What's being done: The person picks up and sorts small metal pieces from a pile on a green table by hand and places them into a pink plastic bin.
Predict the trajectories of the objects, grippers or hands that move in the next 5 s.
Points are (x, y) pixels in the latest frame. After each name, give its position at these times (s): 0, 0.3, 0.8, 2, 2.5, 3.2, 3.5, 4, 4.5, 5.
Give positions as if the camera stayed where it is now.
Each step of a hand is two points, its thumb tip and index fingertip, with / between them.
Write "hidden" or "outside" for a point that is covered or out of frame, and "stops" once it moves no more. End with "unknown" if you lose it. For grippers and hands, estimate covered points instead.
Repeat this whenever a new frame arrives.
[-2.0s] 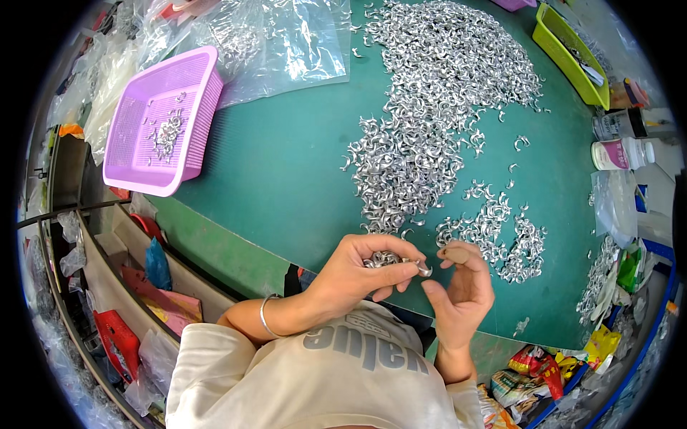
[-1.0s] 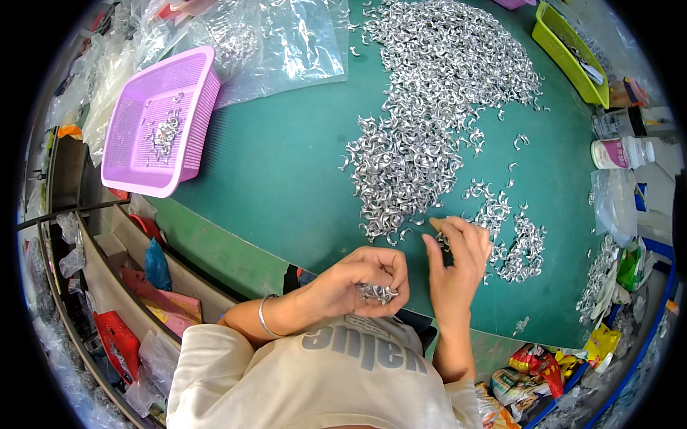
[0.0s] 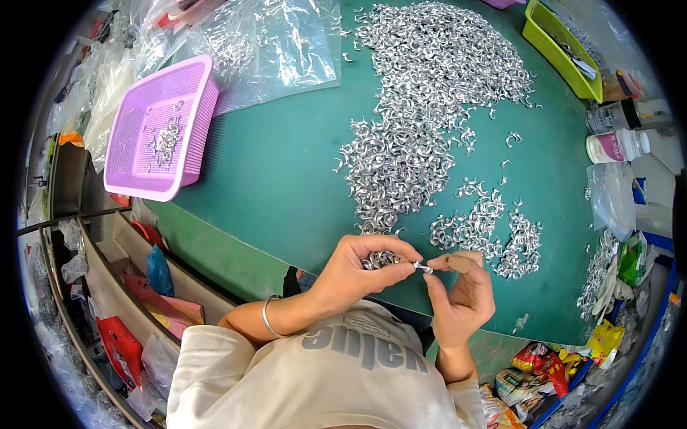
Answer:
handful of small metal pieces: (379, 261) (389, 248) hidden hidden hidden (350, 266) (348, 258) (354, 254) (355, 255) (307, 226)
small curved metal piece: (423, 267) (486, 248) (585, 193) hidden hidden hidden hidden hidden hidden hidden
small curved metal piece: hidden hidden hidden hidden hidden (391, 248) (395, 250) (395, 260) (393, 261) (347, 227)
left hand: (410, 266)/(416, 259) (418, 252)/(423, 247) (398, 220)/(404, 226) (352, 229)/(357, 218) (347, 227)/(350, 217) (379, 256)/(382, 240) (383, 256)/(385, 247) (379, 254)/(395, 255) (378, 253)/(393, 259) (332, 225)/(344, 216)
right hand: (423, 274)/(441, 261) (484, 253)/(499, 243) (584, 198)/(588, 196) (488, 222)/(491, 213) (399, 210)/(403, 200) (403, 245)/(408, 241) (397, 259)/(407, 245) (389, 271)/(401, 256) (390, 272)/(405, 263) (401, 250)/(409, 237)

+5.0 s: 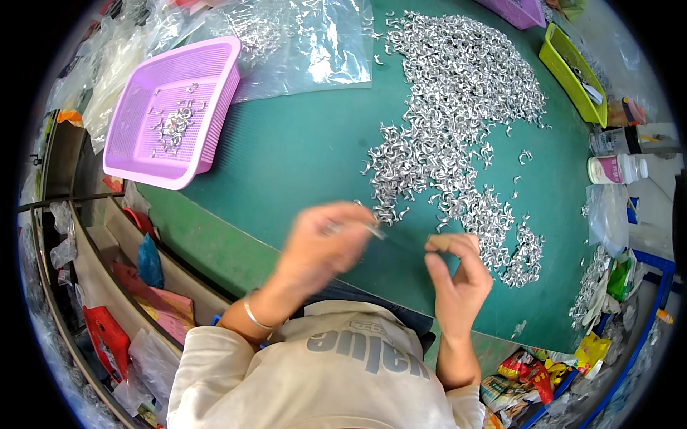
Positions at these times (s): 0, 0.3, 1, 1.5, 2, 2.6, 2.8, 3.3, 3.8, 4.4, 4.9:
handful of small metal pieces: (335, 227) (150, 162) (365, 255) (370, 258) (369, 261) (373, 236) (376, 227) (370, 221) (336, 239) (370, 260) (367, 260)
small curved metal piece: hidden hidden (410, 259) (410, 266) (411, 270) (489, 192) (563, 28) hidden hidden hidden hidden
small curved metal piece: hidden hidden hidden hidden hidden hidden hidden hidden (401, 223) (409, 258) (414, 264)
left hand: (363, 228)/(372, 219) (163, 134)/(156, 124) (401, 261)/(403, 248) (402, 266)/(407, 261) (403, 272)/(407, 265) (406, 243)/(410, 232) (405, 233)/(409, 224) (399, 222)/(403, 219) (363, 226)/(370, 238) (403, 265)/(409, 247) (401, 266)/(408, 256)
right hand: (423, 256)/(433, 245) (416, 223)/(417, 208) (411, 268)/(419, 262) (411, 274)/(416, 267) (415, 275)/(415, 270) (496, 191)/(495, 186) (560, 36)/(553, 34) (500, 124)/(495, 105) (413, 228)/(414, 217) (412, 266)/(418, 254) (413, 273)/(426, 259)

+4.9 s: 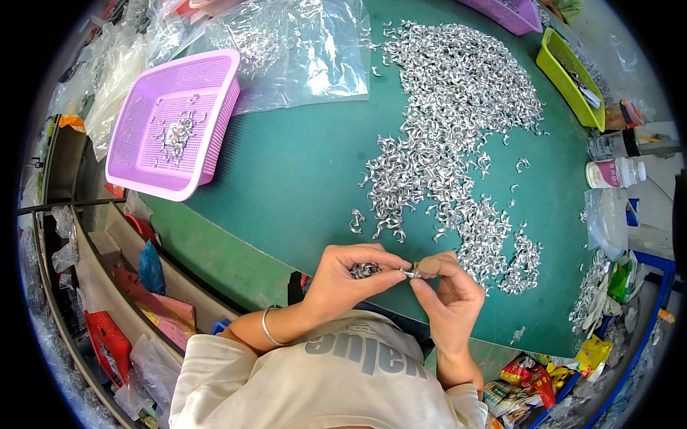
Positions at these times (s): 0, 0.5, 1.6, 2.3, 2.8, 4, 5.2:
handful of small metal pieces: (364, 270) (366, 273) (357, 287) (356, 295) (353, 260) (353, 264) (363, 284)
small curved metal piece: (410, 273) (414, 276) (407, 283) (406, 287) (423, 252) (421, 249) (419, 273)
small curved metal piece: hidden hidden hidden hidden hidden (397, 253) (409, 276)
left hand: (398, 276)/(404, 266) (401, 278)/(406, 268) (391, 293)/(395, 281) (393, 296)/(400, 281) (383, 256)/(386, 241) (385, 261)/(384, 251) (399, 284)/(400, 272)
right hand: (409, 282)/(421, 268) (410, 283)/(422, 269) (402, 288)/(410, 273) (404, 293)/(410, 275) (420, 263)/(425, 249) (417, 256)/(421, 244) (420, 280)/(420, 266)

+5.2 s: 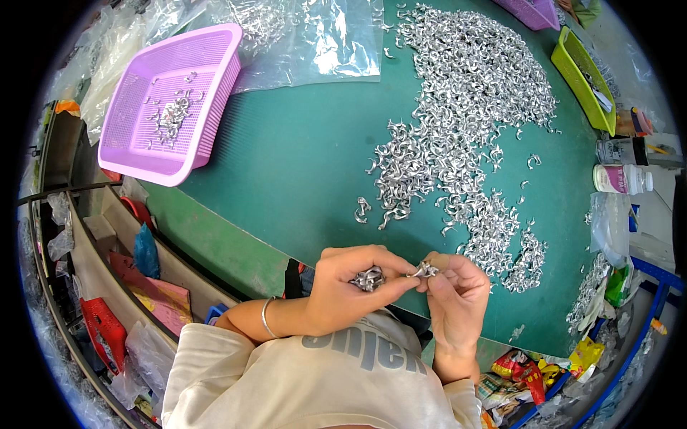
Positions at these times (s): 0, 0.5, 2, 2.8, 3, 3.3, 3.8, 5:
handful of small metal pieces: (368, 279) (372, 291) (382, 285) (453, 306) (486, 314) (505, 323) (522, 242) (438, 260)
small curved metal piece: (428, 269) (431, 274) (447, 284) (500, 308) (522, 317) (533, 325) (530, 286) (476, 279)
small curved metal piece: (418, 272) (420, 280) (440, 288) (499, 319) (522, 330) (535, 338) (544, 261) hidden
left hand: (406, 280)/(408, 268) (410, 288)/(411, 274) (424, 297)/(426, 284) (485, 322)/(496, 310) (508, 331)/(521, 320) (520, 340)/(534, 328) (537, 262)/(539, 250) (466, 277)/(468, 266)
right hand: (428, 277)/(429, 262) (433, 283)/(428, 266) (449, 292)/(444, 275) (498, 315)/(497, 298) (521, 327)/(520, 307) (530, 333)/(531, 315) (528, 289)/(532, 279) (470, 282)/(477, 264)

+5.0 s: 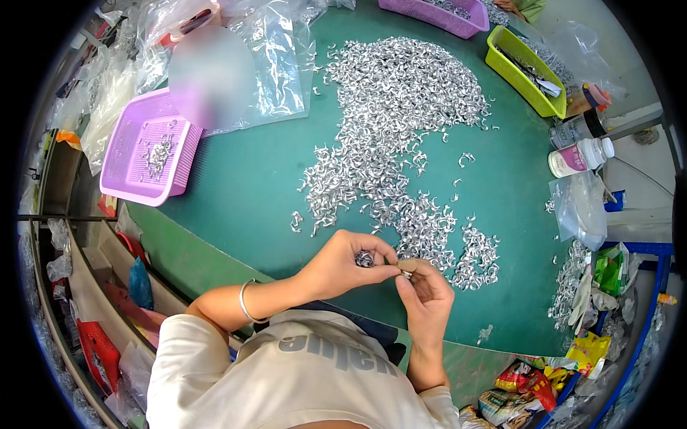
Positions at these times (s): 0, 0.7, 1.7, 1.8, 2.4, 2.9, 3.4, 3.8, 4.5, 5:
handful of small metal pieces: (364, 258) (345, 266) (338, 287) (338, 287) (284, 284) (287, 255) (297, 266) (296, 269) (235, 233) (198, 205)
small curved metal piece: (406, 273) (388, 276) (389, 291) (389, 290) hidden hidden hidden hidden hidden hidden
small curved metal piece: hidden hidden hidden hidden (333, 228) (340, 255) (342, 265) (342, 272) (272, 211) hidden
left hand: (394, 272)/(396, 262) (377, 272)/(382, 267) (372, 292)/(378, 282) (373, 291)/(378, 280) (289, 273)/(292, 280) (310, 253)/(318, 246) (326, 270)/(330, 261) (327, 276)/(329, 268) (257, 219)/(256, 216) (208, 187)/(220, 180)
right hand: (401, 277)/(406, 260) (383, 284)/(394, 270) (384, 295)/(394, 283) (384, 294)/(394, 283) (329, 242)/(334, 234) (344, 253)/(335, 252) (338, 278)/(347, 256) (341, 279)/(342, 268) (349, 261)/(351, 250) (339, 239)/(343, 228)

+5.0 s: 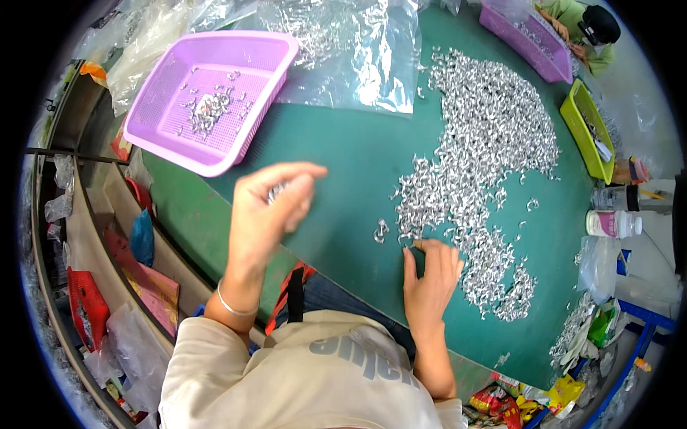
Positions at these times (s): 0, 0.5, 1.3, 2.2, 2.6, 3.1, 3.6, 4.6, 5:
small curved metal piece: (407, 245) (410, 243) (450, 257) (432, 297) (427, 296) (345, 258) hidden hidden hidden
small curved metal piece: hidden hidden hidden hidden hidden (399, 237) (399, 242) (399, 284) (398, 287)
left hand: (297, 173)/(311, 167) (452, 55)/(451, 53) (441, 150)/(461, 135) (418, 297)/(425, 291) (414, 294)/(418, 292) (352, 267)/(361, 259) (369, 257)/(376, 238) (384, 287)/(391, 274) (382, 290)/(389, 277)
right hand: (411, 253)/(419, 244) (409, 251)/(414, 244) (453, 264)/(454, 253) (430, 299)/(432, 291) (420, 299)/(427, 294) (397, 249)/(403, 231) (404, 254)/(407, 250) (396, 290)/(407, 278) (395, 293)/(408, 284)

